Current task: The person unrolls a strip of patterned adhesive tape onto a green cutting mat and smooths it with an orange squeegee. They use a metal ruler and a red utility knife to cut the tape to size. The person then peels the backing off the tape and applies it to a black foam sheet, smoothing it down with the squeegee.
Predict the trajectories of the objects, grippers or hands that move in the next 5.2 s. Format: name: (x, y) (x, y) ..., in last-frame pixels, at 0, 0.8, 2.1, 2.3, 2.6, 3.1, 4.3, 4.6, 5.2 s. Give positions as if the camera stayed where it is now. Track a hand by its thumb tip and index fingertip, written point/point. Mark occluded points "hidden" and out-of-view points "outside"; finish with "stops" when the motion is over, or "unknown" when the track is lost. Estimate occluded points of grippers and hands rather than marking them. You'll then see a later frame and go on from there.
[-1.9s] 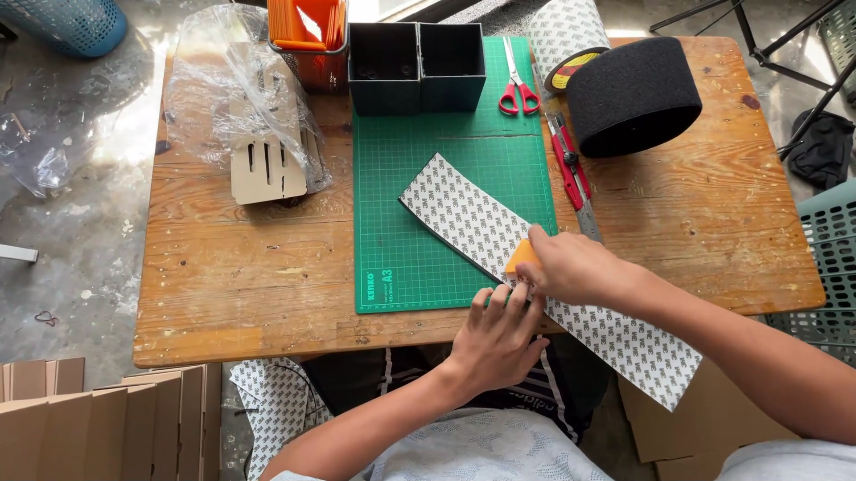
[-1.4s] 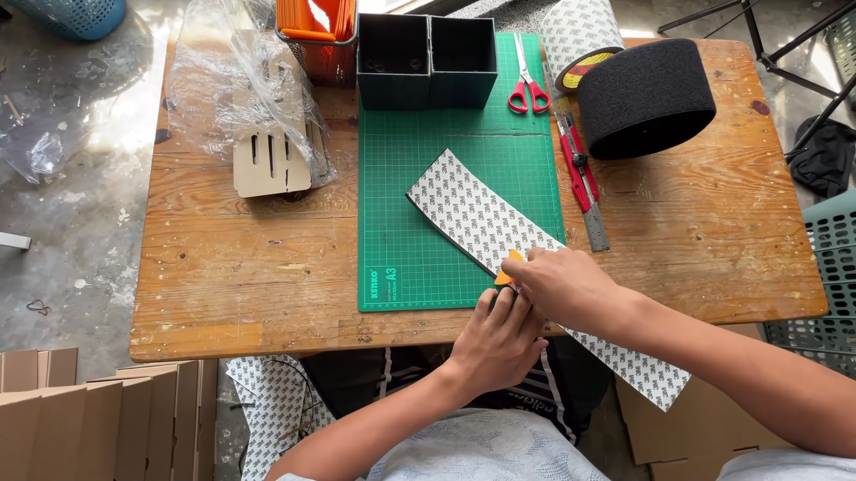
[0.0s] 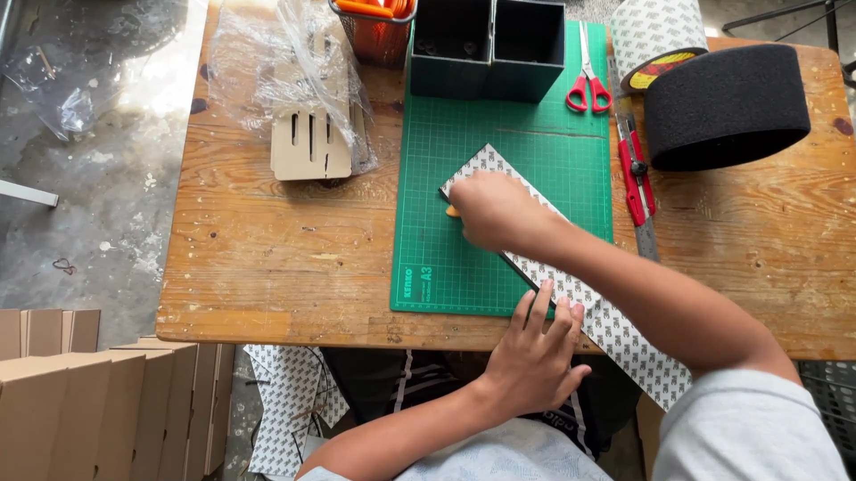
orange squeegee: (455, 210) (511, 219) (456, 206) (434, 186) (444, 165) (574, 251) (470, 131) (580, 199) (543, 217)
patterned tape strip on black backing: (568, 274) (601, 309) (563, 275) (559, 279) (567, 277) (574, 281) (570, 270) (581, 280) (579, 272)
left hand: (591, 371)/(580, 308) (591, 369)/(587, 320) (587, 357)/(571, 302) (585, 353)/(567, 302) (586, 353)/(571, 305) (611, 339)/(582, 283) (606, 332)/(579, 276) stops
right hand: (481, 219)/(478, 223) (505, 227)/(496, 222) (483, 206)/(477, 215) (464, 187)/(458, 194) (442, 170)/(440, 168) (564, 260)/(563, 258) (463, 132)/(461, 128) (566, 206)/(566, 204) (542, 216)/(566, 233)

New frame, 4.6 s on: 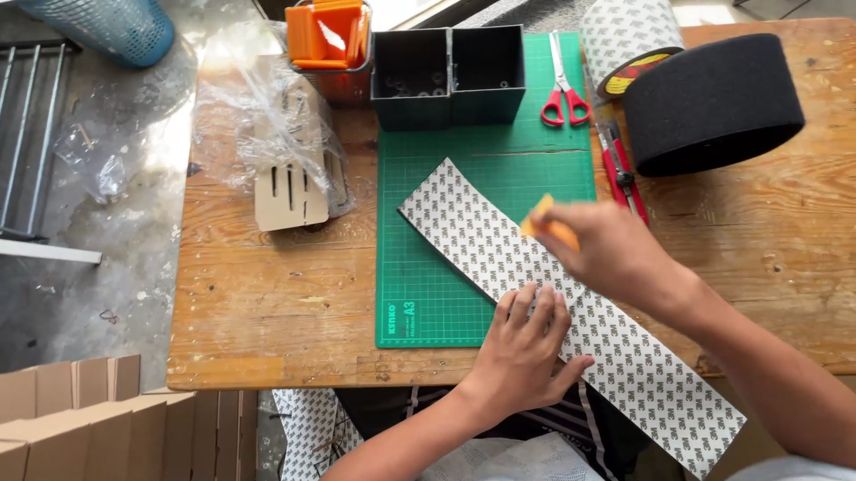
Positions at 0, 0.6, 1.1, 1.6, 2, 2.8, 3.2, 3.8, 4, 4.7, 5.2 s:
orange squeegee: (548, 222) (519, 241) (512, 222) (437, 181) (433, 158) (598, 299) (560, 301) (501, 275) (472, 261) (509, 289) (456, 262)
patterned tape strip on black backing: (562, 305) (561, 295) (550, 291) (546, 289) (554, 301) (559, 310) (549, 313) (538, 299) (538, 296) (536, 304) (533, 292)
left hand: (592, 361)/(561, 301) (592, 362)/(561, 298) (586, 359)/(559, 302) (588, 359)/(556, 300) (589, 367)/(558, 303) (587, 367)/(554, 312) (576, 382)/(558, 329) (577, 377)/(545, 341) (579, 374)/(545, 341) (575, 384)/(541, 337) (575, 376)/(541, 333)
right hand: (534, 231)/(536, 228) (518, 240)/(544, 255) (499, 232)/(512, 235) (441, 180)/(447, 189) (424, 162)/(428, 161) (600, 316)/(596, 313) (554, 319)/(560, 314) (523, 295)/(519, 302) (499, 283)/(487, 286) (510, 304)/(516, 305) (486, 279)/(473, 284)

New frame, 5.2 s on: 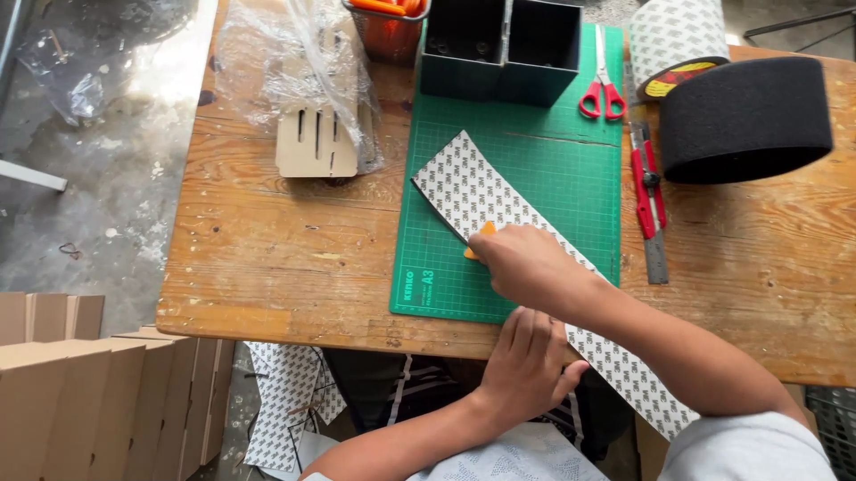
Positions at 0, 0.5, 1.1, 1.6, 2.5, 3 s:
orange squeegee: (481, 240) (450, 221) (453, 219) (442, 211) (423, 197) (470, 177)
right hand: (510, 261)/(495, 265) (457, 234)/(455, 228) (478, 220)/(465, 226) (436, 188)/(432, 199) (430, 201)/(434, 209) (457, 188)/(459, 172)

